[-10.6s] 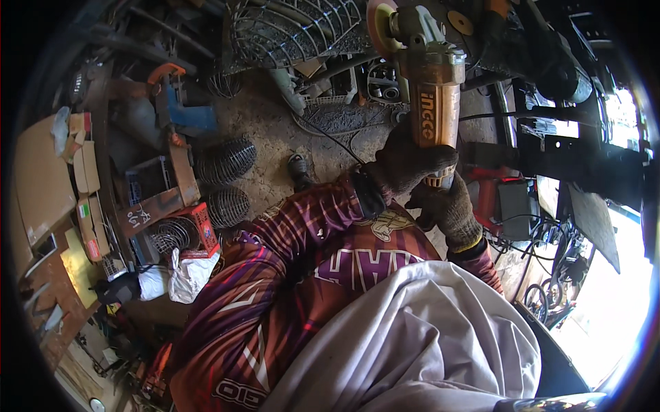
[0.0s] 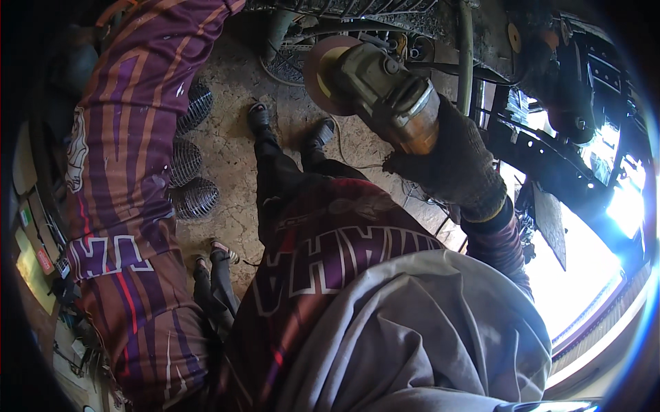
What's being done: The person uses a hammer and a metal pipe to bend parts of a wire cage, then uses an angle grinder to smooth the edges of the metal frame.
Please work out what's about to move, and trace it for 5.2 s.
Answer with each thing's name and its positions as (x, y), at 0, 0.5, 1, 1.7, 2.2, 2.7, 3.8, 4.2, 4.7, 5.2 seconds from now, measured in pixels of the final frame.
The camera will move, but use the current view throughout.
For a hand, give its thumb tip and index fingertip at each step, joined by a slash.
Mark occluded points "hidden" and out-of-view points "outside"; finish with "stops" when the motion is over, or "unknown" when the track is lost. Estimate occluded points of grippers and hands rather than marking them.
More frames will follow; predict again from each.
orange angle grinder: (397, 103) (391, 122) (418, 118) (490, 101) (509, 102) (498, 69) (483, 42) (500, 39) (513, 64) (513, 64)
metal-handled hammer: hidden hidden hidden (460, 35) (460, 35) (460, 35) (460, 35) (460, 35) (460, 35) (462, 18)
right hand: (391, 161)/(409, 92) (377, 179)/(400, 113) (402, 172)/(418, 122) (490, 99)/(494, 82) (542, 110)/(517, 73) (484, 67)/(496, 57) (468, 37)/(477, 29) (483, 42)/(508, 46) (493, 58)/(525, 59) (436, 40)/(462, 27)

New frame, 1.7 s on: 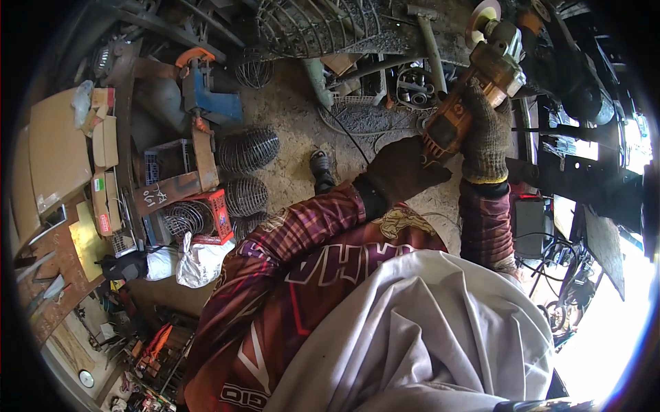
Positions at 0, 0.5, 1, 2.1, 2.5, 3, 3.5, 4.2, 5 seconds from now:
orange angle grinder: (472, 95) (484, 86) (473, 64) (476, 54) (478, 40) (477, 51) stops
curved open wire cage frame: (318, 23) (318, 23) (318, 23) (318, 23) (318, 23) (320, 21) (301, 17) (243, 26) (270, 30)
metal-handled hammer: (431, 49) (431, 49) (431, 49) (431, 49) (431, 49) (431, 49) (427, 33) (445, 31) (388, 14)
left hand: (444, 180)/(427, 152) (457, 185)/(459, 168) (468, 148)/(455, 136) (286, 71)/(287, 57) (276, 23)/(281, 7) outside (303, 6)/outside (182, 27)/(180, 29) (209, 41)/(202, 36)
right hand: (463, 89)/(471, 76) (514, 77)/(482, 56) (457, 66)/(475, 56) (460, 53)/(469, 43) (463, 48)/(492, 46) (455, 52)/(491, 43) (412, 59)/(436, 41) (415, 40)/(412, 29) (336, 29)/(342, 14)

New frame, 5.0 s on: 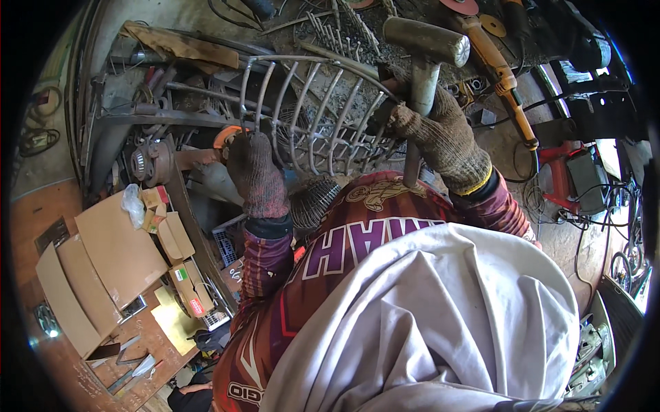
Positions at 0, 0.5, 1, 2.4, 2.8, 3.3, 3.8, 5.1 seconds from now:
curved open wire cage frame: (318, 113) (325, 111) (289, 124) (250, 146) (257, 144) (257, 140) (248, 138) (261, 129)
metal-handled hammer: (424, 78) (434, 74) (423, 71) (349, 115) (359, 116) (330, 125) (342, 114) (330, 118)
left hand: (263, 138)/(251, 134) (273, 144)/(264, 126) (255, 132)/(240, 125) (243, 156)/(227, 154) (213, 155)/(208, 150) (216, 152)/(212, 147) (221, 146)/(213, 145) (254, 145)/(234, 151)
right hand: (392, 113)/(382, 86) (405, 108)/(395, 82) (393, 107)/(395, 74) (353, 148)/(347, 113) (364, 149)/(357, 118) (336, 163)/(326, 117) (338, 149)/(332, 114) (342, 149)/(341, 111)

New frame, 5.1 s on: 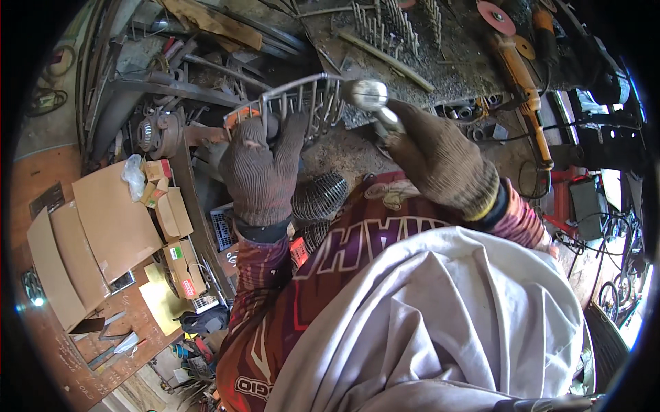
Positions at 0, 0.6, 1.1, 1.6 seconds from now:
curved open wire cage frame: (299, 108) (291, 110) (295, 126) (326, 126)
metal-handled hammer: (377, 108) (369, 109) (427, 95) (446, 90)
left hand: (290, 124)/(266, 127) (266, 123)/(256, 130) (232, 135)/(226, 126) (256, 126)/(249, 112)
right hand: (389, 140)/(387, 103) (390, 139)/(385, 100) (416, 127)/(418, 89) (435, 107)/(434, 79)

